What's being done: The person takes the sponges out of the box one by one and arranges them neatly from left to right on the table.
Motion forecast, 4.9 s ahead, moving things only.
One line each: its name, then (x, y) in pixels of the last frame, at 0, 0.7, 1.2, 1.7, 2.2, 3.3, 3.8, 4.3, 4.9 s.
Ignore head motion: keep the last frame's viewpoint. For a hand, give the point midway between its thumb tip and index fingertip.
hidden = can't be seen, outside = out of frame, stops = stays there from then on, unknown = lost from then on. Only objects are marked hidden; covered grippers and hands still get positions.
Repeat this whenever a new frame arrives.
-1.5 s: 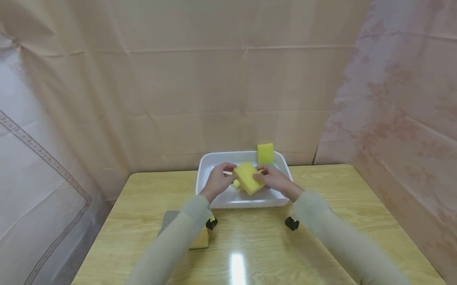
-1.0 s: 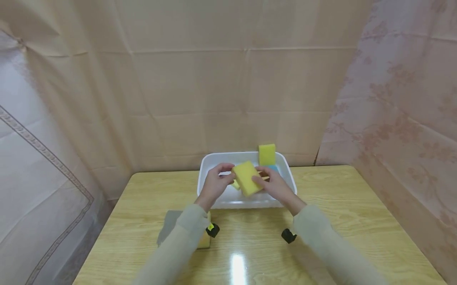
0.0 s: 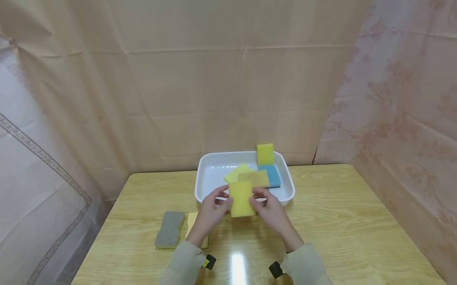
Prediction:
thick bright yellow sponge: (241, 199) (229, 217) (226, 223) (225, 226) (224, 228) stops
left hand: (232, 192) (221, 210) (218, 215) (217, 218) (215, 220) stops
right hand: (251, 195) (239, 208) (235, 213) (233, 216) (232, 218) (231, 219) stops

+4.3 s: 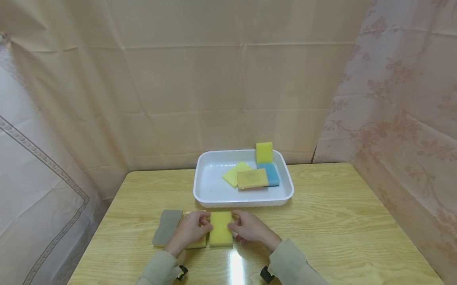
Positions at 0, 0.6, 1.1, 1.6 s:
left hand: (212, 221) (214, 222) (224, 220) (235, 211)
right hand: (230, 219) (231, 221) (240, 214) (251, 201)

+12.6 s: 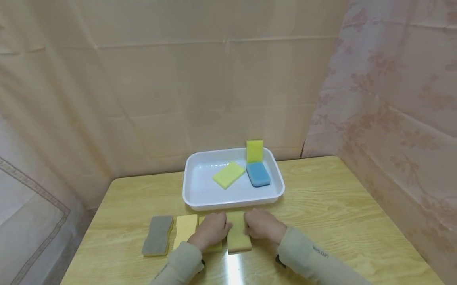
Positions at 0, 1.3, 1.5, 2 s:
left hand: (230, 226) (226, 213) (224, 204) (219, 188)
right hand: (247, 231) (240, 205) (239, 197) (240, 180)

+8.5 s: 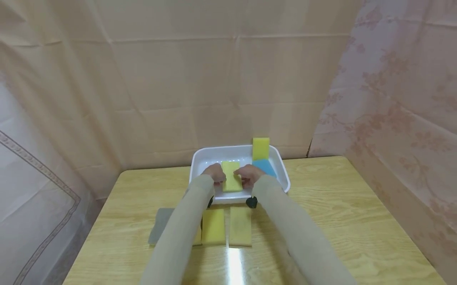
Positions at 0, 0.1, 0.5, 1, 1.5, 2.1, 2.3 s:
thin pale yellow sponge: (231, 177) (231, 176) (232, 172) (234, 165) (236, 163) (239, 164) (241, 166)
left hand: (222, 180) (222, 180) (223, 175) (224, 167) (228, 166) (230, 167) (231, 168)
right hand: (238, 175) (237, 175) (237, 168) (240, 161) (245, 159) (249, 160) (250, 161)

